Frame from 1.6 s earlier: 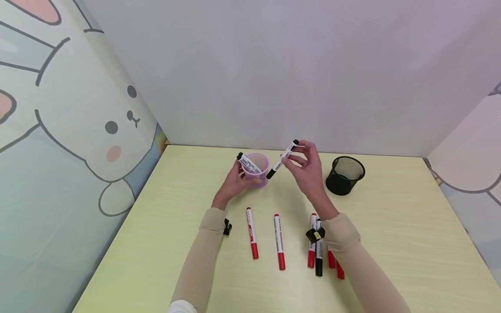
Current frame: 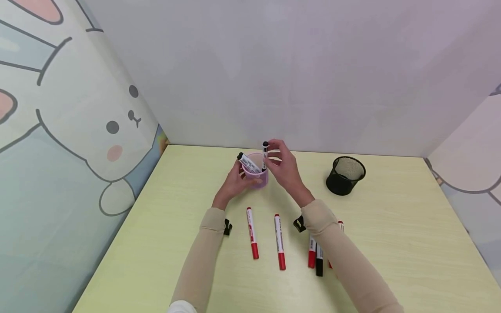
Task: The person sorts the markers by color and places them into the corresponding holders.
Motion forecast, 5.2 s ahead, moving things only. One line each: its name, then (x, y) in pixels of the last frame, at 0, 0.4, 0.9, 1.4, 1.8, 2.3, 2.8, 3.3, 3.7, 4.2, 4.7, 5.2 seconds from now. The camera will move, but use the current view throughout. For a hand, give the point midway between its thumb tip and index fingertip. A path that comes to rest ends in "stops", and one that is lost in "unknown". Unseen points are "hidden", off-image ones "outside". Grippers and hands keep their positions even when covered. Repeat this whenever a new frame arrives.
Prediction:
white marker with black cap: (265, 156) (261, 159) (254, 163) stops
right hand: (266, 152) (261, 155) (253, 158) (250, 160) (249, 164) (253, 163) (261, 166) (268, 169) (276, 174) (287, 182) (301, 191) (314, 200)

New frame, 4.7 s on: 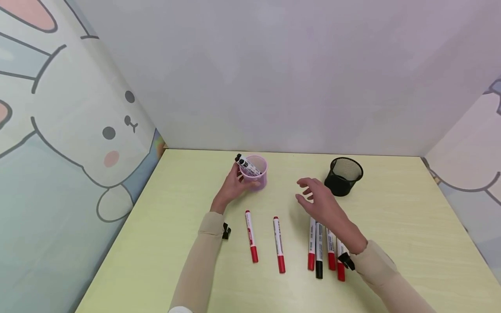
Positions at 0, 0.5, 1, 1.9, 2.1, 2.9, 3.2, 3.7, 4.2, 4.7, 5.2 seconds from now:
white marker with black cap: (319, 250) (319, 250) (319, 250) (319, 250) (319, 250) (317, 249) (317, 249) (319, 246) (321, 240) (322, 230) (321, 221)
right hand: (299, 193) (312, 202) (319, 220) (320, 242) (319, 242) (315, 241) (315, 241) (317, 240) (320, 232) (322, 222) (323, 213)

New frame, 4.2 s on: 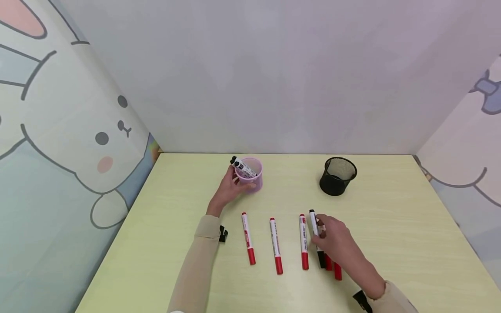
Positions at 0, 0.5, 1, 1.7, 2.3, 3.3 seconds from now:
white marker with black cap: (317, 239) (318, 229) (317, 220) (313, 205) (308, 193) (302, 177)
right hand: (316, 232) (318, 222) (319, 212) (316, 199) (314, 188) (306, 176)

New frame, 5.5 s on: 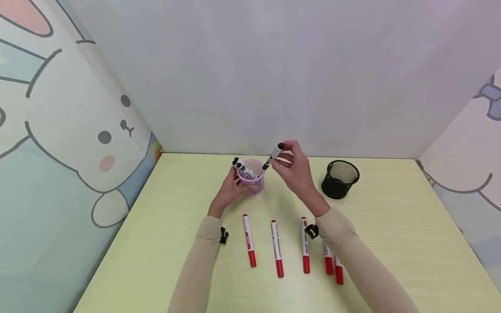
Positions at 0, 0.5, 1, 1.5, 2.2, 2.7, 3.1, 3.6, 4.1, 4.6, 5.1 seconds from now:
white marker with black cap: (273, 156) (264, 159) (258, 162) (252, 170) (247, 173) stops
left hand: (249, 176) (249, 176) (249, 176) (249, 176) (247, 176) (246, 176) (247, 176) (248, 176) (246, 175) (243, 178) (239, 182)
right hand: (276, 155) (266, 156) (257, 162) (250, 168) (245, 172) (245, 174) (247, 174) (251, 174) (257, 175) (267, 176) (278, 181)

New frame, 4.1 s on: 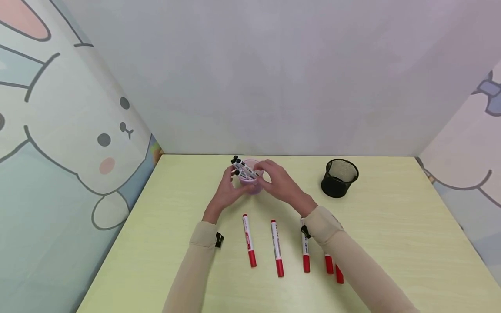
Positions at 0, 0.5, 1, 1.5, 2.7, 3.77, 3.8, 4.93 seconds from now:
left hand: (245, 175) (242, 178) (238, 182) (240, 193) (246, 220) (247, 232) stops
right hand: (256, 175) (266, 176) (277, 181) (291, 185) (327, 199) (353, 197) (354, 196) (351, 182)

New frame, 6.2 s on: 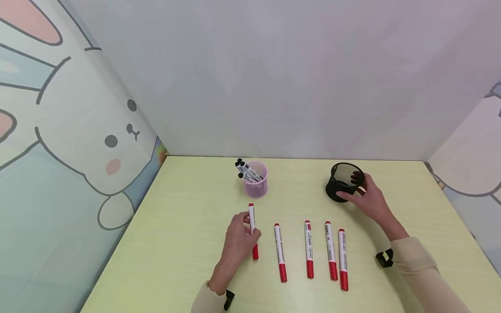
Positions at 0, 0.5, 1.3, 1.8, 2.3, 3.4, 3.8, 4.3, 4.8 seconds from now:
white marker with red cap: (254, 231) (261, 221) (269, 207) (278, 197) (285, 188) (303, 179) (310, 176) (321, 174) (331, 172)
left hand: (254, 224) (261, 214) (270, 203) (280, 197) (287, 189) (306, 181) (314, 177) (326, 175) (338, 173)

